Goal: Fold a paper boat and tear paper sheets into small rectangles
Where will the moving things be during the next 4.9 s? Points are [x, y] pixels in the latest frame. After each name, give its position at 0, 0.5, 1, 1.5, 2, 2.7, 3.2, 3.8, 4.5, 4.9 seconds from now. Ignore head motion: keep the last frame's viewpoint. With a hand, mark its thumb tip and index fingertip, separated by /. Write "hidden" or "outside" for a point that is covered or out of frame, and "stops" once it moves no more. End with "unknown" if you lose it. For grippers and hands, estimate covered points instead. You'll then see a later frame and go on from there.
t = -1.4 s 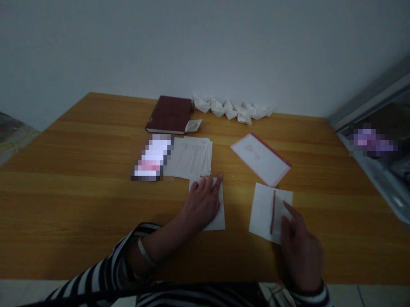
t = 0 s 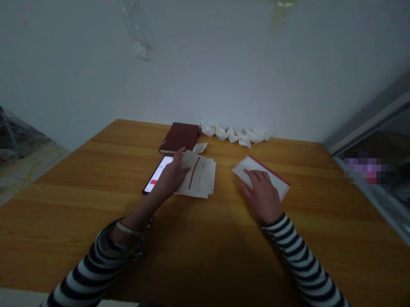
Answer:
paper sheet with pink and red border: [261, 177] [260, 177] [233, 188] [210, 187] [226, 177] [226, 182] [226, 185] [227, 187] [230, 189] [230, 190]
left hand: [188, 170]/[185, 151] [202, 182]/[199, 170] [221, 200]/[211, 175] [204, 184]/[204, 181] [209, 193]/[204, 169] [212, 183]/[213, 180] [210, 185]/[213, 186] [211, 187]/[213, 187] [211, 190]/[214, 192] [214, 191]/[218, 192]
right hand: [245, 186]/[245, 174] [253, 186]/[248, 173] [253, 180]/[257, 168] [234, 196]/[229, 184] [240, 187]/[236, 189] [240, 192]/[235, 189] [242, 195]/[243, 191] [246, 195]/[245, 199] [248, 198]/[248, 203] [250, 194]/[250, 201]

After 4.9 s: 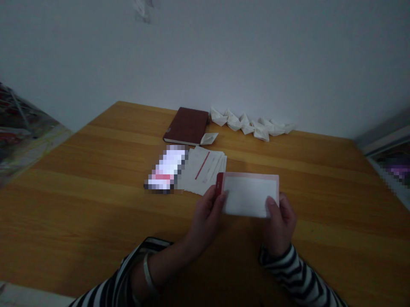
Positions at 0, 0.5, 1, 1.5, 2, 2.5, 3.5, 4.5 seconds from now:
paper sheet with pink and red border: [248, 195] [250, 197] [250, 197] [251, 198] [245, 196] [245, 197] [245, 199] [251, 224]
left hand: [227, 193]/[231, 193] [225, 195]/[227, 204] [226, 194]/[227, 203] [225, 194]/[227, 202] [222, 191]/[224, 199] [219, 192]/[226, 189] [221, 192]/[225, 196] [235, 203]/[243, 202]
right hand: [270, 199]/[268, 206] [273, 202]/[271, 212] [273, 202]/[270, 212] [273, 202]/[270, 212] [265, 193]/[262, 188] [267, 198]/[280, 179] [265, 195]/[262, 183] [246, 197]/[242, 204]

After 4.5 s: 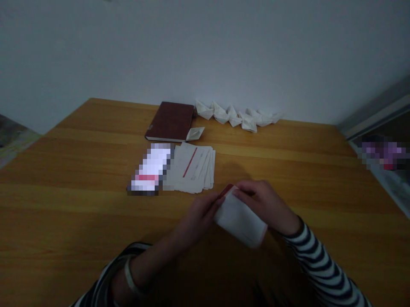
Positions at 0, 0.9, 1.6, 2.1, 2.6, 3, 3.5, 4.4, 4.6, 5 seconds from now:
paper sheet with pink and red border: [240, 217] [239, 208] [230, 204] [211, 187] [208, 181] [207, 183] [205, 185] [220, 196] [220, 196] [223, 206]
left hand: [223, 199]/[232, 196] [215, 189]/[221, 185] [215, 186]/[219, 185] [199, 175]/[201, 170] [191, 171]/[191, 164] [190, 171]/[192, 165] [189, 171]/[191, 164] [198, 176]/[202, 175] [203, 179]/[206, 174] [210, 181]/[218, 183]
right hand: [234, 192]/[232, 199] [237, 176]/[232, 186] [234, 174]/[230, 184] [227, 186]/[224, 172] [242, 189]/[240, 178] [242, 191]/[237, 179] [240, 194]/[233, 179] [245, 187]/[242, 178] [245, 187]/[240, 179] [237, 190]/[230, 192]

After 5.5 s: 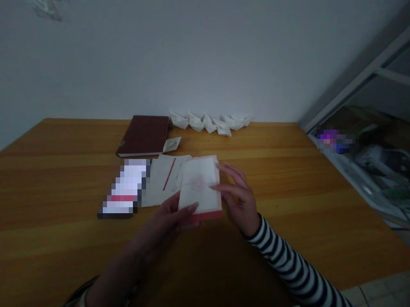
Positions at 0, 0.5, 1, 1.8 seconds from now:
paper sheet with pink and red border: [201, 189] [185, 181] [193, 176] [197, 185]
right hand: [222, 191]/[214, 187] [214, 197]/[211, 179] [218, 193]/[217, 181] [219, 192]/[217, 180]

